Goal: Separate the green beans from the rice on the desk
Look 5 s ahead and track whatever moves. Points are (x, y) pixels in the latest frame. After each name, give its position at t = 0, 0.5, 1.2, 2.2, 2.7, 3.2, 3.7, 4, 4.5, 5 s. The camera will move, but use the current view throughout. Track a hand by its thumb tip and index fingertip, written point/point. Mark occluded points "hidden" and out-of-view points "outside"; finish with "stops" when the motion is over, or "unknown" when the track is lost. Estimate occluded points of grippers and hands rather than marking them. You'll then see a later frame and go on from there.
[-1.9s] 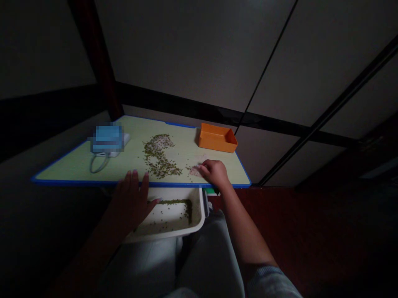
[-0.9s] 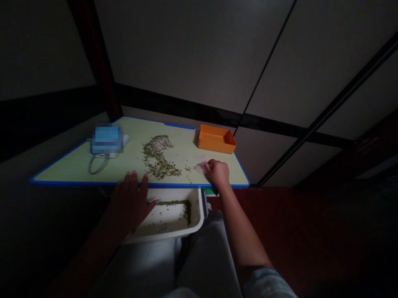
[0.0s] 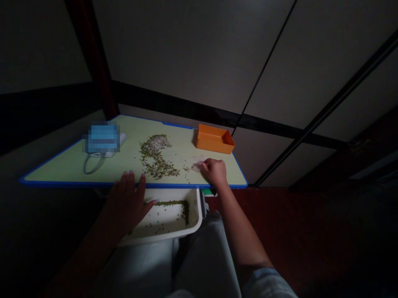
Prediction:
clear pink plastic scraper: (198, 167) (194, 169) (196, 167) (197, 161) (184, 167) (193, 170) (192, 174) (189, 174) (188, 174) (187, 178)
right hand: (201, 163)/(204, 165) (198, 165)/(200, 167) (199, 163)/(203, 165) (201, 157)/(204, 161) (186, 163)/(190, 164) (196, 165)/(197, 168) (195, 169)/(197, 171) (192, 169)/(194, 171) (188, 170)/(191, 170) (188, 173)/(188, 173)

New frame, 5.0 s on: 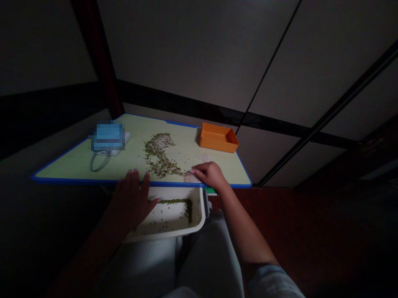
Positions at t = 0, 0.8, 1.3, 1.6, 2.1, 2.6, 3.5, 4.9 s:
clear pink plastic scraper: (190, 176) (196, 174) (199, 168) (204, 165) (204, 168) (202, 173) (196, 167) (188, 155)
right hand: (191, 172)/(191, 172) (197, 168)/(202, 171) (204, 163)/(207, 167) (210, 159)/(213, 165) (208, 162)/(213, 167) (204, 168)/(210, 171) (200, 162)/(205, 165) (190, 152)/(197, 153)

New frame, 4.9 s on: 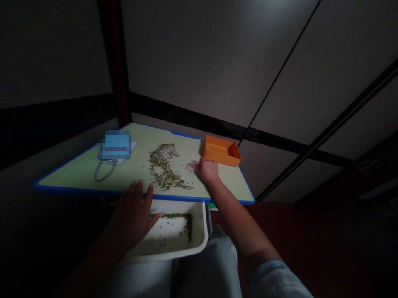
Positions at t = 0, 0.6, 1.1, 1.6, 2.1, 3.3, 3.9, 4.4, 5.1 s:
clear pink plastic scraper: (192, 167) (197, 173) (194, 178) (199, 169) (187, 177) (206, 184) (203, 186) (204, 190) (202, 185)
right hand: (195, 164)/(201, 165) (201, 167)/(205, 172) (196, 173)/(202, 176) (203, 166)/(207, 169) (186, 173)/(194, 174) (210, 178)/(212, 184) (206, 180)/(209, 183) (205, 183)/(208, 188) (204, 180)/(209, 185)

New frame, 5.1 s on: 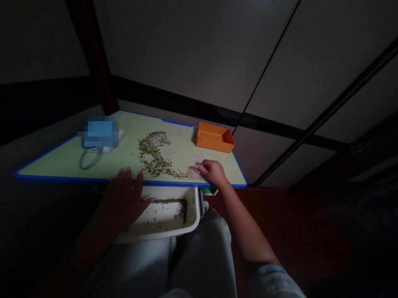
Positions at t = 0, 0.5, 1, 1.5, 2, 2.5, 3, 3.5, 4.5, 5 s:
clear pink plastic scraper: (193, 171) (199, 166) (195, 168) (200, 161) (183, 165) (190, 171) (199, 174) (197, 174) (195, 174) (193, 173)
right hand: (196, 166)/(201, 171) (204, 161)/(207, 167) (199, 162)/(203, 169) (202, 156)/(206, 162) (187, 159)/(192, 163) (192, 165)/(196, 169) (202, 167)/(206, 173) (200, 168)/(205, 174) (198, 168)/(202, 173) (196, 168)/(200, 172)

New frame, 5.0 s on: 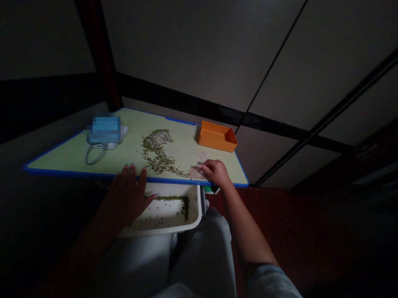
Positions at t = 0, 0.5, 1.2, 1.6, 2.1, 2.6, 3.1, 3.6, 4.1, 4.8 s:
clear pink plastic scraper: (196, 171) (194, 173) (195, 169) (195, 169) (195, 168) (200, 162) (199, 158) (185, 150) (193, 152) (186, 168)
right hand: (199, 166)/(202, 170) (197, 167)/(202, 172) (199, 164)/(204, 170) (201, 163)/(204, 171) (200, 162)/(205, 167) (208, 156)/(211, 165) (204, 154)/(208, 159) (189, 145)/(193, 151) (196, 147)/(200, 152) (187, 162)/(193, 167)

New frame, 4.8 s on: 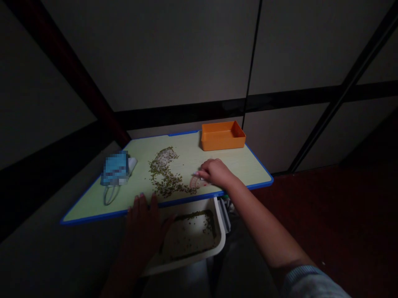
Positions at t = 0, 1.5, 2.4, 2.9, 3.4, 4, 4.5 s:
clear pink plastic scraper: (197, 180) (209, 183) (210, 185) (206, 186) (205, 182) (213, 170) (217, 165)
right hand: (196, 174)/(204, 177) (206, 176)/(210, 176) (209, 178)/(209, 180) (204, 178)/(206, 180) (205, 174)/(208, 176) (218, 163)/(220, 167) (223, 156)/(225, 163)

